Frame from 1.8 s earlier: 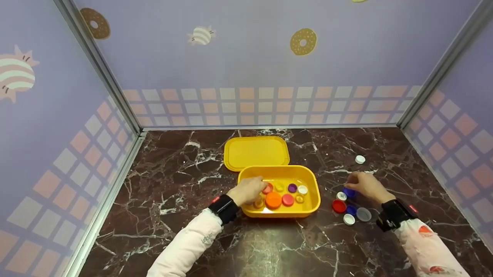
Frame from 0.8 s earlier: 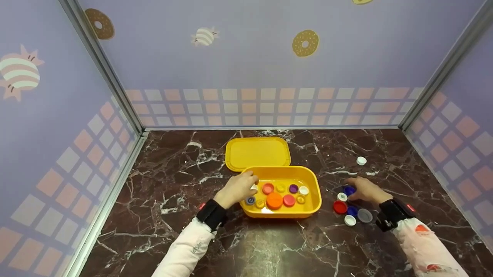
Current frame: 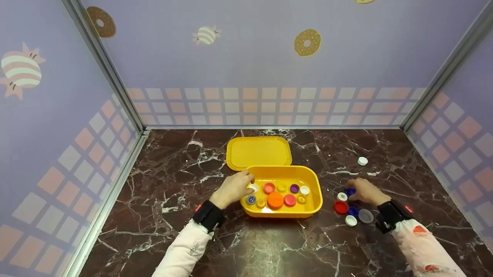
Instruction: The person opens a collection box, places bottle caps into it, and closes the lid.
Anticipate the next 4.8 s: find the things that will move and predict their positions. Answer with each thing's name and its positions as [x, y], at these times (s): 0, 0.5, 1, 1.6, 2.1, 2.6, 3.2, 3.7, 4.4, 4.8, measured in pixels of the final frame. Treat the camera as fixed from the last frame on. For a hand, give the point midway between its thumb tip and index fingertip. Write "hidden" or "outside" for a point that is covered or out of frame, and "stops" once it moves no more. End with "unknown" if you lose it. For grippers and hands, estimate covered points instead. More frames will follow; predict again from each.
large dark blue bottle cap: [350, 192] [351, 188] [340, 179] [320, 174] [307, 185] [303, 197] [302, 203] [302, 207] stops
left hand: [250, 184] [247, 183] [233, 182] [214, 191] [211, 194] [212, 196] [212, 197] [213, 197] [216, 198] [218, 205]
right hand: [344, 191] [344, 187] [333, 178] [312, 173] [300, 183] [298, 197] [298, 203] [296, 182] [319, 167] [325, 169]

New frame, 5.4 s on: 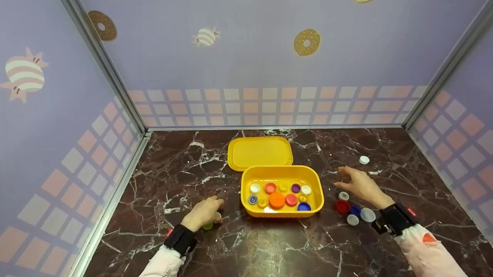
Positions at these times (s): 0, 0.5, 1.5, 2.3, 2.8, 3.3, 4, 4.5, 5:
small white bottle cap: [217, 219] [218, 213] hidden hidden hidden hidden [261, 194] stops
left hand: [218, 212] [216, 208] [222, 177] [256, 182] [261, 186] [263, 190] [254, 184] [244, 179] [238, 181]
right hand: [333, 175] [337, 181] [338, 184] [341, 189] [342, 191] [343, 192] [340, 187] [338, 191] [335, 192]

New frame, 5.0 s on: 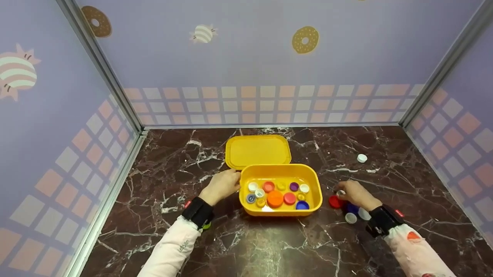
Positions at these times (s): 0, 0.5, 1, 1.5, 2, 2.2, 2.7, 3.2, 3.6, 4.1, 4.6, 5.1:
small white bottle cap: [340, 193] [342, 196] [342, 195] [337, 177] [307, 173] [299, 175] [293, 184] [291, 189] stops
left hand: [236, 180] [232, 183] [230, 184] [227, 187] [225, 191] [225, 191] [223, 192] [223, 192] [221, 192] [215, 196] [211, 209] [209, 219]
right hand: [333, 190] [335, 190] [335, 193] [332, 175] [302, 171] [294, 173] [287, 180] [285, 181] [289, 172] [308, 163] [331, 171] [337, 177]

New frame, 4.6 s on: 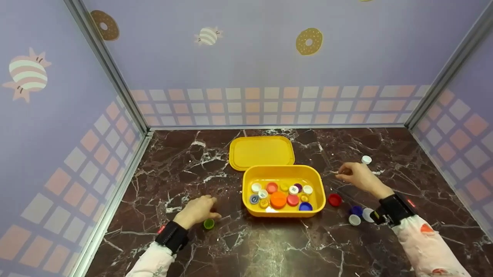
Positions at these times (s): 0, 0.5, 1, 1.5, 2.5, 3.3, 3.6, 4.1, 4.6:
green bottle cap: [209, 224] [210, 223] [210, 219] [213, 204] [252, 181] hidden hidden [254, 206] [254, 206]
left hand: [214, 209] [213, 220] [209, 216] [214, 200] [250, 179] [252, 199] [253, 200] [249, 177] [229, 183]
right hand: [335, 172] [340, 179] [340, 181] [343, 183] [344, 186] [345, 188] [344, 188] [340, 186] [333, 189]

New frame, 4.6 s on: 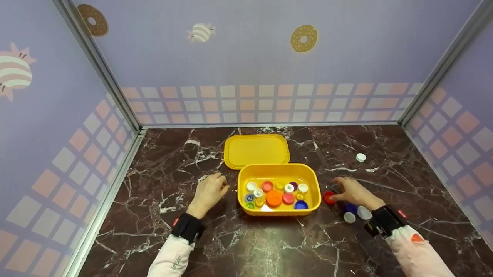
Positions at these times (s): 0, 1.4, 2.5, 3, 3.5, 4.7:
red bottle cap: [330, 198] [332, 182] [302, 181] [299, 185] [301, 192] [301, 192]
left hand: [224, 182] [222, 195] [224, 196] [223, 198] [222, 199] [224, 202]
right hand: [328, 187] [326, 181] [297, 181] [295, 185] [295, 180] [348, 160]

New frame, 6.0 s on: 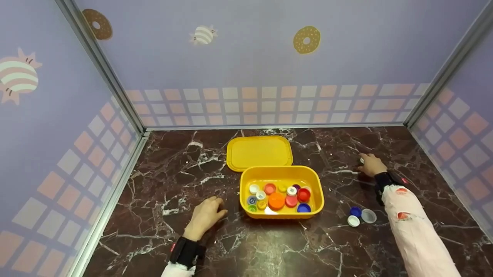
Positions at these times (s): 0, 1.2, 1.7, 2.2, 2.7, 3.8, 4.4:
white bottle cap: [362, 160] [364, 163] [352, 151] [310, 156] [287, 171] [280, 188] [280, 188]
right hand: [356, 158] [361, 158] [347, 147] [305, 153] [281, 170] [278, 172] [312, 155]

